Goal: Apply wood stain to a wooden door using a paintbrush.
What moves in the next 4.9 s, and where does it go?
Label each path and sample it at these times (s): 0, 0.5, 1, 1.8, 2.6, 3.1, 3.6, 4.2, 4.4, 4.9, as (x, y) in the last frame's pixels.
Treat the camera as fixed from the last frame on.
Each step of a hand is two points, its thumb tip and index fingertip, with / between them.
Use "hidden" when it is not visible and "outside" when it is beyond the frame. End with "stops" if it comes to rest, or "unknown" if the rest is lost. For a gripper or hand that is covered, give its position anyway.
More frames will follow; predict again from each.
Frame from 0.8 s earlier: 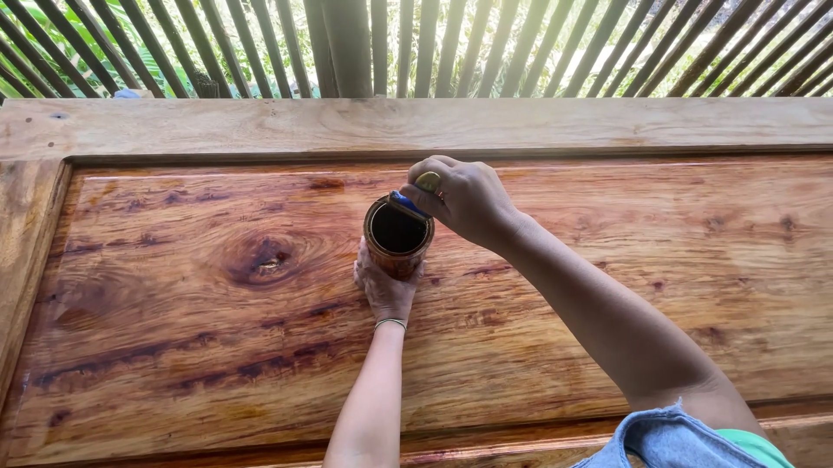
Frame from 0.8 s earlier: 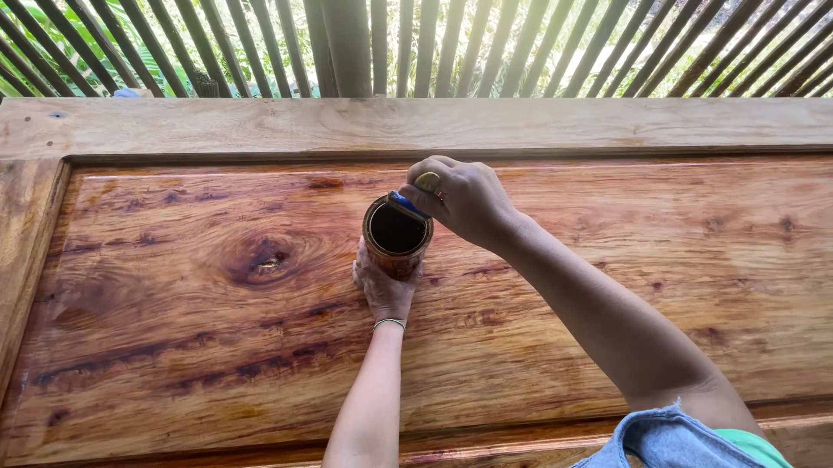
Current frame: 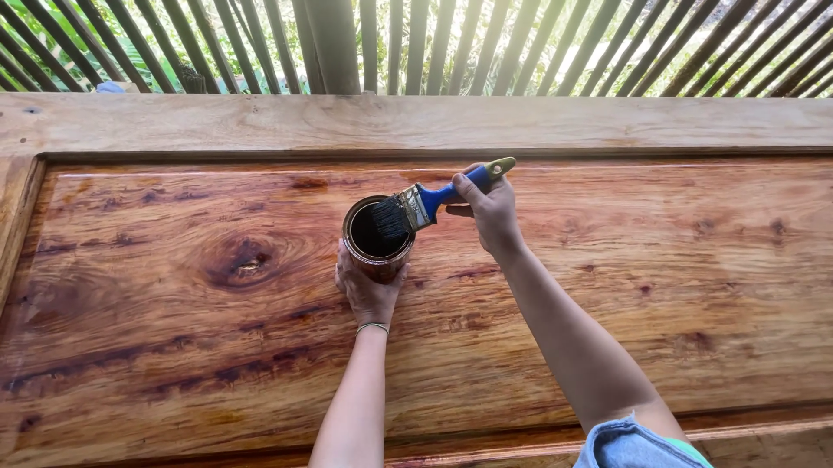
blue-handled paintbrush: (436, 199) (451, 167) (553, 117) (411, 82) (530, 112) (770, 88) (491, 92) (575, 102) (469, 106) (467, 83)
right hand: (458, 174)/(465, 173) (482, 147)/(486, 157) (575, 100)/(584, 102) (417, 66)/(424, 61) (527, 107)/(526, 104) (762, 85)/(769, 85) (490, 90)/(494, 84) (573, 95)/(570, 112) (463, 102)/(464, 107) (463, 77)/(464, 83)

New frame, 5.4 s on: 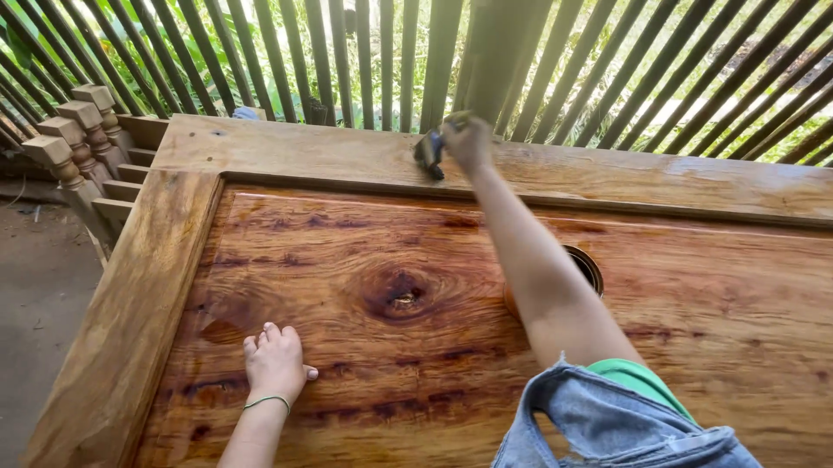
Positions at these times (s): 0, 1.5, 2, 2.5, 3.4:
blue-handled paintbrush: (437, 142) (484, 149) (567, 152) (292, 152) (214, 115)
right hand: (443, 125)/(443, 126) (485, 149)/(482, 159) (587, 138)/(590, 134) (262, 147)/(265, 156) (203, 115)/(204, 111)

